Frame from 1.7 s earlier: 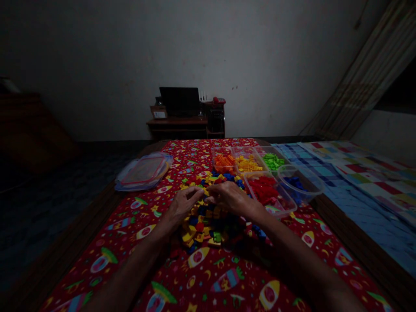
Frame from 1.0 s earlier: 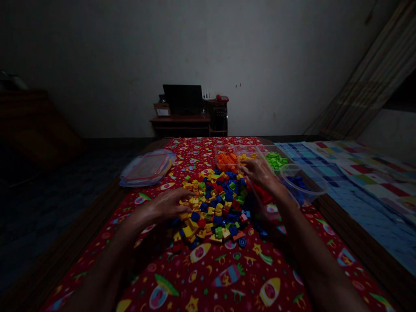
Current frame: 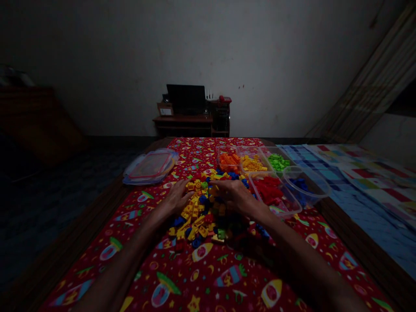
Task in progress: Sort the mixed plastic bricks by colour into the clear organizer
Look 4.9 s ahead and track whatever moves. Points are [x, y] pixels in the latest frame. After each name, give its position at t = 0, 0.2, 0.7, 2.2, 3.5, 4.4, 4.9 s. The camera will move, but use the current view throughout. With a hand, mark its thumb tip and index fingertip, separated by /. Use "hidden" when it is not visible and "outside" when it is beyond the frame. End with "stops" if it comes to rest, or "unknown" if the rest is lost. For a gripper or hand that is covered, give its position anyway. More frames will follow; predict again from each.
pile of mixed plastic bricks: [209, 212] [214, 208] [218, 208] [220, 208] [217, 200] [215, 212] [216, 211]
left hand: [193, 192]/[191, 181] [197, 193]/[195, 182] [204, 193]/[207, 188] [213, 193]/[215, 197] [228, 215]/[236, 208] [211, 197]/[214, 188] [209, 197]/[210, 195]
right hand: [222, 196]/[210, 185] [244, 169]/[237, 162] [246, 166]/[242, 164] [234, 185]/[233, 185] [247, 185]/[241, 182] [225, 195]/[216, 190] [229, 191]/[222, 183]

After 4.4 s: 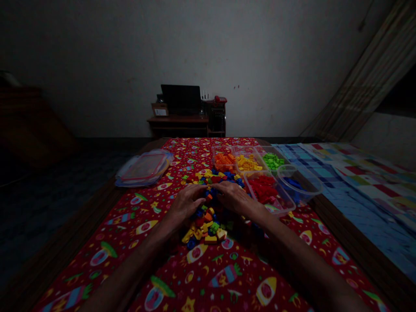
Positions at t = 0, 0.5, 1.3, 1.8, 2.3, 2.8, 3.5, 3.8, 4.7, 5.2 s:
pile of mixed plastic bricks: [209, 212] [211, 211] [218, 207] [207, 212] [211, 212] [213, 212] [213, 212] [213, 212] [213, 212] [203, 211]
left hand: [206, 197]/[209, 188] [204, 198]/[204, 195] [201, 193]/[204, 191] [191, 189]/[192, 183] [205, 196]/[206, 192] [210, 197]/[209, 191] [206, 196]/[208, 183] [208, 191]/[201, 173] [198, 190]/[201, 187] [188, 204]/[192, 193]
right hand: [220, 195]/[211, 190] [223, 191]/[217, 184] [279, 160]/[275, 159] [223, 196]/[213, 178] [222, 189]/[216, 189] [217, 192]/[211, 187] [219, 189]/[215, 186] [214, 195]/[207, 188] [248, 176]/[245, 177] [214, 208]/[207, 203]

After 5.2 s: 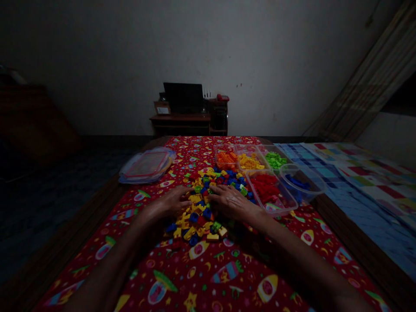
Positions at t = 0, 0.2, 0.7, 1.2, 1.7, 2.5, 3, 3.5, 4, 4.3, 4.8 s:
small yellow brick: hidden hidden hidden [217, 185] [217, 187] [231, 172] [237, 165] hidden hidden hidden hidden
left hand: [190, 202]/[194, 191] [196, 201]/[200, 191] [208, 196]/[213, 195] [215, 198]/[215, 191] [215, 196]/[214, 193] [209, 189]/[210, 194] [196, 181]/[197, 186] [190, 191]/[192, 186] [203, 187]/[205, 183] [210, 184]/[211, 184] [213, 184]/[213, 179]
right hand: [216, 206]/[209, 201] [222, 197]/[217, 197] [214, 201]/[205, 195] [213, 191]/[215, 185] [217, 188]/[217, 183] [215, 193]/[212, 191] [239, 168]/[238, 170] [234, 169]/[230, 170] unknown

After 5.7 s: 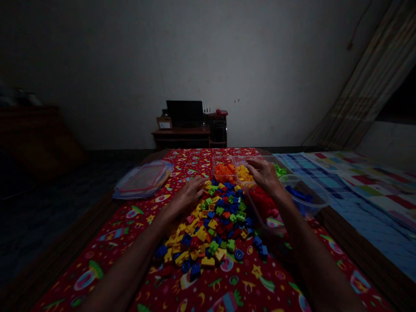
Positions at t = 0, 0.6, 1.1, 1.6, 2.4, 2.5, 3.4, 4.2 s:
small yellow brick: hidden [215, 190] [252, 168] hidden hidden hidden hidden hidden
small yellow brick: hidden hidden hidden hidden hidden [219, 185] [243, 171] hidden
left hand: [204, 189]/[209, 183] [214, 195]/[217, 183] [216, 195]/[218, 183] [221, 192]/[220, 184] [219, 183]/[219, 180] [214, 181]/[219, 181] [195, 257]/[191, 219] [226, 205]/[223, 181]
right hand: [247, 165]/[243, 161] [222, 195]/[223, 199] [250, 172]/[247, 169] [225, 194]/[226, 198] [217, 196]/[211, 193] [221, 190]/[220, 191] [244, 171]/[240, 170] [237, 186]/[232, 188]

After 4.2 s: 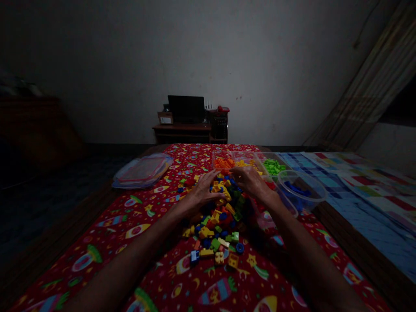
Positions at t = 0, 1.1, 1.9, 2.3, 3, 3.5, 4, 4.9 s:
pile of mixed plastic bricks: [218, 217] [209, 218] stops
left hand: [224, 197]/[222, 174] [205, 184]/[206, 179] [206, 186]/[207, 183] [206, 194]/[210, 188] [210, 183]/[210, 178] [212, 183]/[212, 180] [204, 188]/[207, 183] [197, 186]/[199, 178]
right hand: [235, 179]/[230, 181] [221, 199]/[223, 199] [242, 160]/[243, 159] [216, 193]/[216, 190] [216, 192]/[210, 186] [213, 189]/[210, 190] [243, 164]/[243, 156] [218, 189]/[213, 185]

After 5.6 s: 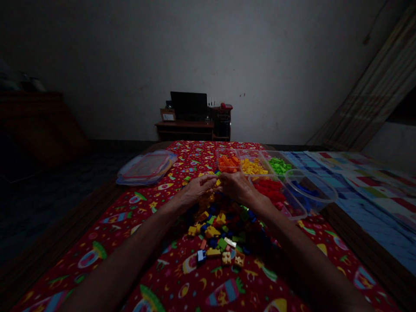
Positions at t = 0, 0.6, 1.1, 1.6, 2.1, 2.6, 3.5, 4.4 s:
small yellow brick: [218, 182] [243, 163] hidden hidden hidden hidden hidden hidden
left hand: [218, 180]/[220, 180] [215, 178]/[215, 178] [215, 177]/[218, 177] [219, 189]/[215, 174] [195, 174]/[196, 171] [192, 192]/[199, 189] [200, 197]/[206, 193] [206, 190]/[208, 188]
right hand: [221, 188]/[220, 188] [237, 167]/[244, 170] [222, 179]/[220, 174] [215, 191]/[213, 192] [245, 157]/[245, 152] [223, 190]/[217, 188] [215, 199]/[210, 197] [255, 156]/[251, 155]

